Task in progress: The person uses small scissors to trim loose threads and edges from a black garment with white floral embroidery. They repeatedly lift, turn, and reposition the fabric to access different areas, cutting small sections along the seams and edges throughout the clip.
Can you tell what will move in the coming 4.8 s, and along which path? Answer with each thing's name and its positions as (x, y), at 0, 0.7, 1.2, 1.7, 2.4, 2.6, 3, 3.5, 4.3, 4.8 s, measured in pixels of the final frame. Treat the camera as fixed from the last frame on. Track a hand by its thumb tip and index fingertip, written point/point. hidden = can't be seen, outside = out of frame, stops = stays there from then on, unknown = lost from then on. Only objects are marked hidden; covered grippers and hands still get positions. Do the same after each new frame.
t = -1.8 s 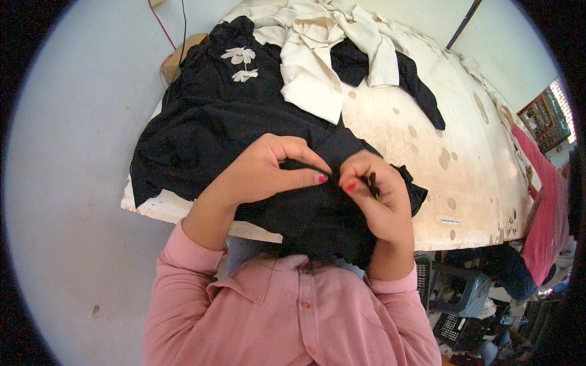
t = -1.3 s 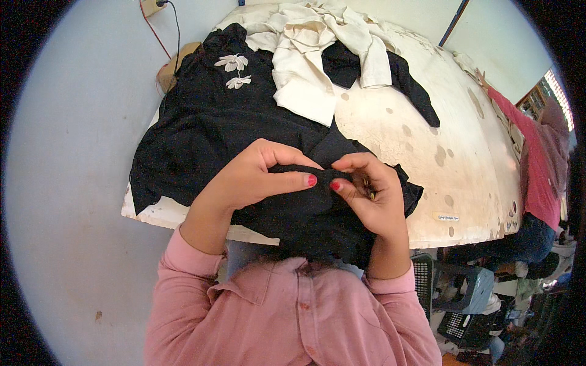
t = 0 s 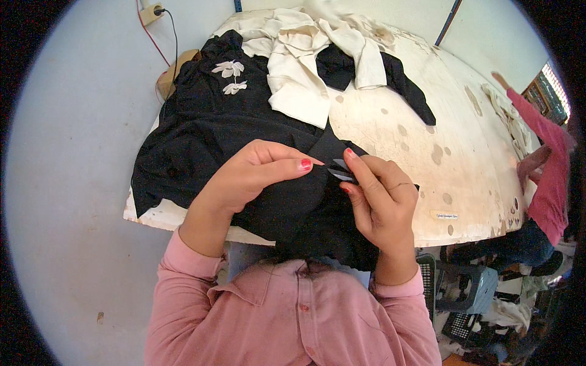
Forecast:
black garment with white floral embroidery: (302, 197) (301, 193) (301, 196) (300, 195) (304, 199) (302, 198) (302, 200) (304, 202) (308, 199) (299, 185)
small thread scissors with yellow handle: (348, 175) (344, 171) (345, 170) (351, 173) (361, 183) (359, 164) (349, 171) (352, 175) (377, 169) (406, 170)
left hand: (306, 166)/(321, 167) (311, 155)/(323, 163) (323, 158)/(332, 167) (318, 155)/(330, 163) (322, 162)/(320, 167) (312, 152)/(320, 162) (318, 162)/(324, 174) (323, 163)/(332, 176) (327, 168)/(335, 177) (203, 125)/(208, 125)
right hand: (343, 183)/(347, 152) (351, 180)/(345, 155) (354, 178)/(345, 153) (353, 186)/(348, 161) (339, 182)/(347, 159) (344, 174)/(353, 140) (350, 181)/(349, 150) (358, 183)/(355, 157) (348, 185)/(361, 136) (381, 189)/(386, 175)

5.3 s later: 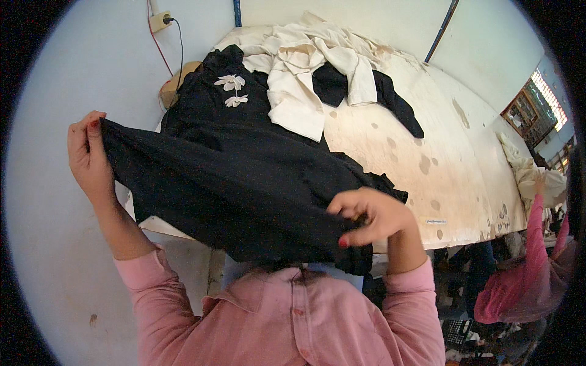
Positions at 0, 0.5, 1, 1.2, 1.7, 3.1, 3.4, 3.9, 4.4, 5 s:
black garment with white floral embroidery: (270, 197) (286, 193) (292, 204) (297, 227) (307, 213) (306, 246) (307, 218) (304, 218) (324, 220) (312, 211)
small thread scissors with yellow handle: (361, 220) (434, 160) (426, 164) (405, 169) (438, 178) (389, 190) (386, 218) (349, 220) (401, 243) (442, 235)
left hand: (99, 119)/(103, 120) (100, 148)/(102, 145) (185, 132)/(178, 114) (338, 180)/(337, 165) (294, 196)/(290, 179) (344, 220)/(341, 180) (292, 150)/(301, 155) (283, 163)/(298, 168) (315, 228)/(328, 187) (266, 160)/(258, 139)
right hand: (345, 235)/(332, 216) (416, 165)/(418, 155) (404, 161)/(396, 155) (357, 182)/(372, 150) (415, 171)/(415, 159) (356, 198)/(353, 190) (367, 221)/(370, 206) (326, 220)/(328, 198) (377, 225)/(387, 228) (415, 234)/(422, 219)

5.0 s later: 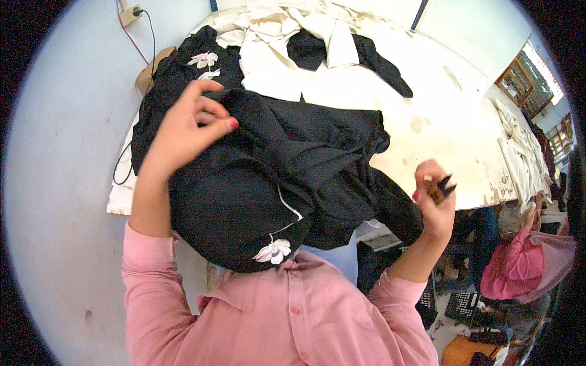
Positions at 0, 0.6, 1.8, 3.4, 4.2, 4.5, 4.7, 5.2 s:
black garment with white floral embroidery: (288, 174) (302, 151) (299, 160) (299, 168) (305, 163) (314, 171) (314, 172) (295, 168)
small thread scissors with yellow handle: (441, 190) (473, 120) (385, 175) (394, 153) (371, 186) (365, 182) (362, 181) (417, 186)
left hand: (232, 123)/(222, 103) (234, 178)/(236, 115) (306, 197)/(315, 153) (312, 184)/(304, 135) (325, 176)/(324, 152) (326, 178)/(319, 151) (324, 180)/(314, 155) (323, 170)/(330, 148)
right hand: (410, 191)/(416, 173) (458, 105)/(457, 91) (360, 157)/(371, 143) (376, 145)/(364, 138) (343, 186)/(354, 159) (332, 173)/(343, 153) (338, 172)/(342, 158) (383, 177)/(380, 178)

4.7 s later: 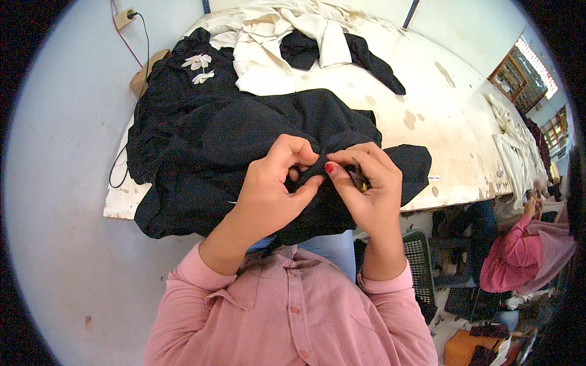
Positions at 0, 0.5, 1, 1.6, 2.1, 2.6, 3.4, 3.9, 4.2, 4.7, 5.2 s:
black garment with white floral embroidery: (309, 169) (291, 166) (293, 155) (298, 162) (305, 159) (307, 168) (298, 164) (295, 165) (298, 162) (303, 168) (302, 170)
small thread scissors with yellow handle: (358, 178) (412, 180) (403, 160) (417, 147) (426, 152) (407, 175) (386, 186) (383, 183) (382, 168) (366, 172) (374, 179)
left hand: (319, 178)/(309, 153) (319, 168)/(325, 146) (318, 161)/(303, 129) (284, 134)/(273, 131) (338, 162)/(338, 150) (340, 173)/(335, 165) (332, 167)/(330, 158) (322, 169)/(322, 156) (329, 166)/(327, 151) (330, 169)/(332, 146) (336, 176)/(336, 137)
right hand: (333, 169)/(338, 155) (379, 172)/(375, 174) (379, 156)/(380, 152) (403, 141)/(394, 140) (403, 146)/(396, 142) (377, 158)/(384, 145) (357, 182)/(360, 180) (355, 176)/(363, 169) (361, 180)/(370, 155) (363, 185)/(370, 151) (361, 181)/(376, 153)

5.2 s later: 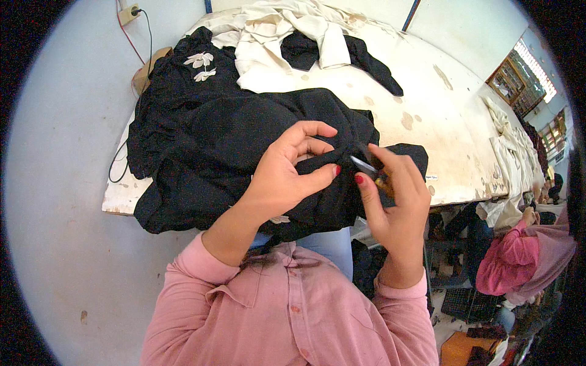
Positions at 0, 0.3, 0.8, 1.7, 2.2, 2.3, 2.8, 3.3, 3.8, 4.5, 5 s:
black garment with white floral embroidery: (302, 165) (302, 162) (300, 160) (299, 162) (297, 168) (297, 162) (296, 168) (295, 174) (295, 180) (291, 171) (310, 158)
small thread scissors with yellow handle: (373, 174) (397, 160) (359, 155) (368, 173) (366, 178) (381, 169) (377, 154) (345, 195) (377, 184) (381, 168) (402, 144)
left hand: (335, 171)/(335, 133) (331, 171)/(334, 139) (331, 170)/(345, 149) (340, 183)/(354, 159) (319, 129)/(319, 107) (316, 141)/(297, 114) (307, 151)/(304, 132) (308, 154)/(318, 149) (301, 166)/(301, 129) (187, 101)/(183, 98) (305, 171)/(290, 170)
right hand: (360, 176)/(374, 149) (366, 165)/(375, 146) (347, 159)/(354, 137) (373, 181)/(369, 164) (346, 183)/(359, 157) (362, 169)/(361, 163) (359, 151)/(372, 138) (339, 193)/(331, 179) (363, 182)/(367, 160) (367, 162)/(377, 147) (384, 139)/(376, 136)

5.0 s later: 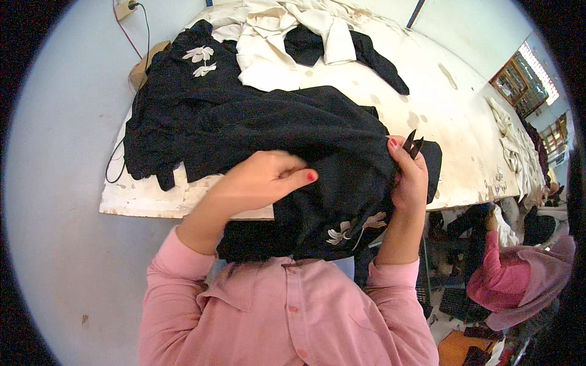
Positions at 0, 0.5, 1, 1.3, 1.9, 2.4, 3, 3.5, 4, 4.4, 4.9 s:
black garment with white floral embroidery: (316, 160) (327, 161) (313, 158) (279, 172) (279, 185) (282, 176) (287, 168) (270, 177) (273, 112) (280, 137) (285, 151)
small thread scissors with yellow handle: (411, 148) (395, 154) (399, 201) (397, 168) (324, 176) (342, 185) (362, 179) (370, 199) (448, 73) (477, 127) (356, 186)
left hand: (311, 174)/(294, 171) (303, 178)/(325, 168) (211, 159)/(227, 121) (190, 192)/(199, 166) (269, 179)/(266, 150) (262, 211)/(241, 134) (330, 228)/(337, 190) (156, 146)/(154, 141) (144, 58)/(140, 55) (164, 196)/(170, 160) (159, 140)/(165, 117)
right hand: (392, 143)/(384, 139) (379, 146)/(375, 147) (372, 209)/(375, 205) (367, 166)/(380, 149) (307, 181)/(318, 155) (316, 205)/(340, 158) (344, 183)/(350, 157) (331, 200)/(364, 168) (435, 68)/(439, 64) (460, 118)/(464, 107) (340, 186)/(351, 161)

